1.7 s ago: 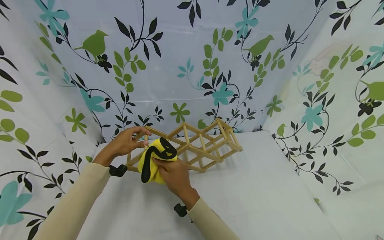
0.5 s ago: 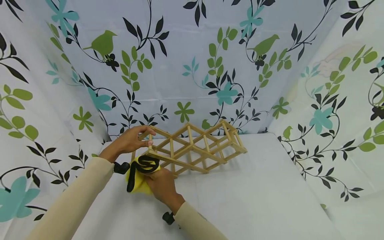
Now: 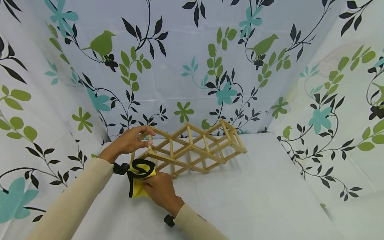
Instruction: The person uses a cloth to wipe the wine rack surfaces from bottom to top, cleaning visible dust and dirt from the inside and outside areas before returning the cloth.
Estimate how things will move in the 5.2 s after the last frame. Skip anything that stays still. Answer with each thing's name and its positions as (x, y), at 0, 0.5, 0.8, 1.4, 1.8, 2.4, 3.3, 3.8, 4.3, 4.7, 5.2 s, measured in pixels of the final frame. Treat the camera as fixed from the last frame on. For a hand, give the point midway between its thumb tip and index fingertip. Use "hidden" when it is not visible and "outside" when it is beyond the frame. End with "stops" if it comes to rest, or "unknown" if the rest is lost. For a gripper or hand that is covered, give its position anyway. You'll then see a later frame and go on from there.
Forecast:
yellow cloth with black trim: (140, 177) (145, 176) (148, 176) (158, 187) (185, 180) (198, 180) (202, 175) (230, 177) (228, 175) (226, 172) (161, 182)

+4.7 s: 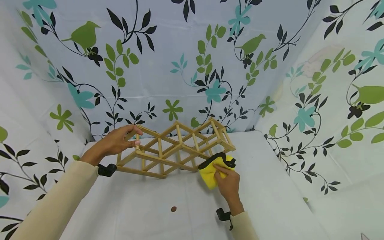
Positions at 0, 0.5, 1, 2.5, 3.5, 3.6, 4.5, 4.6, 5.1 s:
yellow cloth with black trim: (215, 169) (149, 181) (153, 183) (172, 178) (187, 173) (188, 173) (200, 172) (201, 172) (199, 175)
right hand: (211, 167) (148, 184) (150, 182) (168, 180) (186, 172) (187, 171) (198, 169) (199, 168) unknown

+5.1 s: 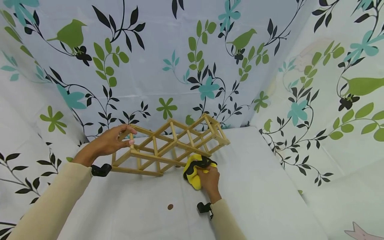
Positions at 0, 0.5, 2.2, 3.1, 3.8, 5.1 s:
yellow cloth with black trim: (195, 172) (194, 175) (218, 121) (223, 122) (226, 126) (189, 129)

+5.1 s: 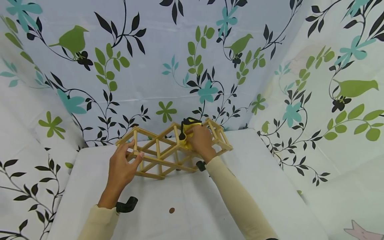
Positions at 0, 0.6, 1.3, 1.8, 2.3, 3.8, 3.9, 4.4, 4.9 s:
yellow cloth with black trim: (189, 131) (192, 128) (199, 122) (200, 127) (200, 126) (200, 124) (192, 134) (182, 133) (153, 129)
right hand: (182, 134) (189, 129) (197, 127) (199, 132) (199, 129) (196, 131) (192, 133) (179, 137) (149, 131)

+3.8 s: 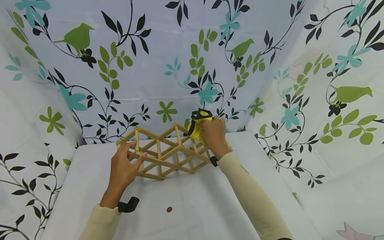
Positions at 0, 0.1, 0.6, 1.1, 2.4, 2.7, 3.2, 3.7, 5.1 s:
yellow cloth with black trim: (200, 124) (192, 134) (182, 133) (154, 128) (158, 133) (164, 135) (161, 128) (162, 128) (220, 115)
left hand: (139, 147) (139, 147) (138, 147) (142, 149) (143, 150) (143, 149) (143, 149) (144, 149) (110, 158)
right hand: (196, 131) (192, 134) (180, 137) (150, 130) (154, 137) (166, 138) (166, 130) (165, 130) (215, 116)

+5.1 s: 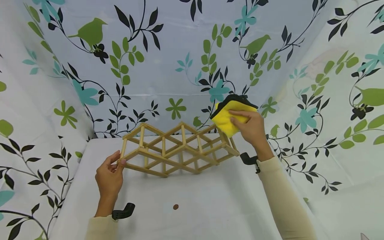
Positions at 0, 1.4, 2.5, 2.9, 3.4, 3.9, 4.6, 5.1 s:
yellow cloth with black trim: (231, 115) (206, 146) (221, 139) (233, 117) (192, 139) (174, 149) (174, 149) (202, 130)
left hand: (120, 154) (143, 139) (145, 141) stops
right hand: (226, 116) (202, 142) (219, 136) (227, 116) (187, 138) (172, 142) (173, 143) (194, 131)

